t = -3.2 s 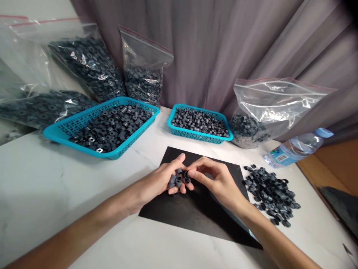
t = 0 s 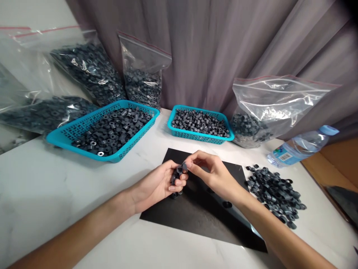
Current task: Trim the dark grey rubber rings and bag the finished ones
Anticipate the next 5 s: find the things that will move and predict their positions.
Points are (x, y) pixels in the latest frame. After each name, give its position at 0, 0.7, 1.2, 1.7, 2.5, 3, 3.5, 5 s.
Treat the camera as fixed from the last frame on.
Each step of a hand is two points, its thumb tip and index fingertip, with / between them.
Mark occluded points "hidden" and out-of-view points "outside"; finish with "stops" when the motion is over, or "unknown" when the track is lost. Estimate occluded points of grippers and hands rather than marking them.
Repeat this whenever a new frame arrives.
handful of dark grey rubber rings: (177, 176) (177, 176) (174, 177) (168, 168) (168, 161) (175, 175) (175, 173) (174, 168)
dark grey rubber ring: hidden hidden hidden hidden (182, 188) (190, 163) (190, 164) (190, 166)
left hand: (182, 168)/(184, 171) (183, 156)/(190, 167) (180, 165)/(178, 169) (175, 158)/(180, 163) (177, 154)/(173, 165) (189, 161)/(193, 172) (190, 163)/(191, 172) (189, 165)/(187, 173)
right hand: (186, 163)/(185, 168) (184, 167)/(182, 169) (185, 170)/(174, 168) (178, 217)/(174, 220) (186, 183)/(180, 184) (195, 163)/(190, 161) (194, 168)/(192, 157) (197, 165)/(197, 158)

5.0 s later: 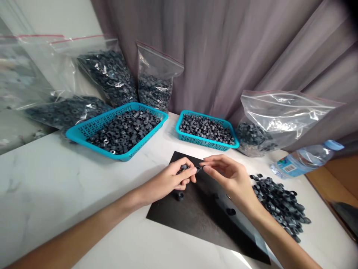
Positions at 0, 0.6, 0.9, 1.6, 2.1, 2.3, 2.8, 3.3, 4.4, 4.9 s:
handful of dark grey rubber rings: (183, 170) (179, 169) (174, 164) (180, 170) (185, 175) (186, 175) (185, 176) (188, 173) (189, 177) (187, 171)
dark grey rubber ring: (182, 187) (182, 187) (182, 187) (194, 166) (198, 164) (198, 165) (198, 167) (198, 165) hidden hidden
left hand: (198, 167)/(195, 175) (185, 159)/(187, 165) (183, 154)/(183, 162) (195, 162)/(192, 175) (197, 163)/(196, 175) (197, 162)/(197, 175) (198, 164)/(200, 174) (197, 161)/(203, 171) (196, 164)/(204, 171) (194, 158)/(200, 165)
right hand: (206, 168)/(205, 161) (193, 166)/(186, 162) (187, 185)/(179, 177) (197, 169)/(190, 162) (203, 167)/(198, 161) (202, 169)/(195, 163) (204, 170)/(196, 166) (212, 166)/(207, 159) (211, 157)/(202, 153) (201, 150)/(195, 151)

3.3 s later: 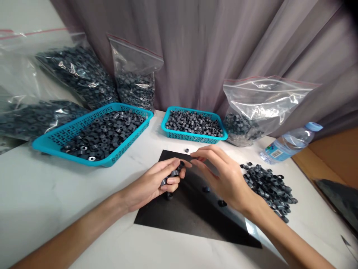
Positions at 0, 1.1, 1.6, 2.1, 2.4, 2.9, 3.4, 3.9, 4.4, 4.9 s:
handful of dark grey rubber rings: (173, 174) (175, 178) (173, 172) (166, 170) (162, 169) (165, 172) (165, 185) (167, 184) stops
dark grey rubber ring: (169, 196) (169, 196) (169, 196) (169, 196) (169, 196) (182, 167) hidden hidden hidden hidden
left hand: (181, 160)/(189, 170) (182, 163)/(190, 170) (178, 157)/(185, 164) (173, 159)/(175, 163) (170, 157)/(173, 162) (173, 165)/(171, 168) (174, 172)/(174, 176) (175, 171)/(174, 175) (178, 172)/(179, 177) (178, 172)/(179, 179)
right hand: (196, 163)/(190, 157) (197, 154)/(188, 151) (188, 147)/(182, 149) (172, 168)/(168, 164) (169, 203)/(175, 187) (180, 174)/(180, 171) (168, 182)/(164, 179) (170, 181)/(165, 179) (175, 178)/(171, 174) (178, 182)/(168, 179)

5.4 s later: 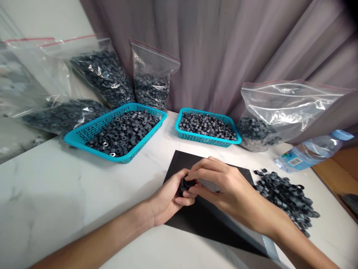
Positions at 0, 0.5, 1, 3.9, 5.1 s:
handful of dark grey rubber rings: (186, 186) (185, 183) (185, 178) hidden hidden
dark grey rubber ring: (219, 188) (219, 188) (219, 188) (219, 188) (236, 194)
left hand: (192, 172)/(192, 178) (192, 170)/(193, 177) (197, 168)/(189, 179) (290, 92)/(293, 83) (240, 196)/(238, 190)
right hand: (193, 188)/(187, 183) (199, 182)/(191, 174) (233, 184)/(227, 177) (260, 191)/(256, 203) (254, 203)/(249, 196)

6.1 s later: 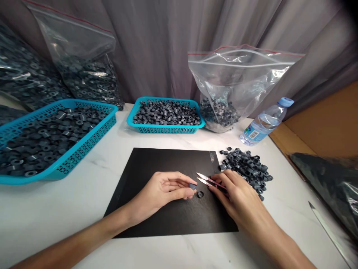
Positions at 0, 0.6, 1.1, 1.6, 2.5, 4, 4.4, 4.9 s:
thread snips: (210, 182) (213, 176) (210, 177) (211, 176) (200, 182) (202, 184) (202, 185) (206, 183)
dark grey rubber ring: (193, 186) (191, 185) (189, 180) (188, 175) (190, 180) (193, 185) stops
left hand: (196, 194)/(197, 185) (194, 191)/(196, 182) (189, 178)/(195, 174) (187, 174)/(195, 170) (192, 184)/(195, 175) (191, 183)/(197, 182) stops
right hand: (212, 185)/(212, 184) (221, 176)/(216, 183) (209, 185)/(204, 181) (214, 184)/(208, 169) (208, 189)/(200, 172) (211, 190)/(202, 174) (211, 191)/(203, 174) (215, 189)/(205, 173)

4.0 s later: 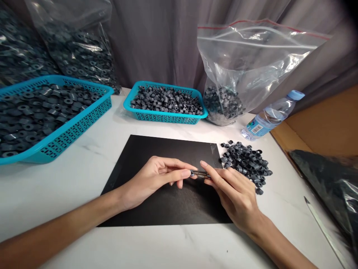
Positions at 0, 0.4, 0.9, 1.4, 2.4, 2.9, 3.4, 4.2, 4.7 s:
thread snips: (202, 174) (202, 175) (206, 173) (202, 174) (203, 173) (206, 173) (202, 175) (203, 175) (212, 166)
right hand: (211, 181)/(204, 163) (211, 182)/(205, 164) (215, 180)/(208, 163) (211, 180)/(205, 163) (212, 180)/(205, 163) (215, 178)/(207, 160) (211, 181)/(204, 164) (213, 181)/(205, 164) (218, 174)/(214, 153)

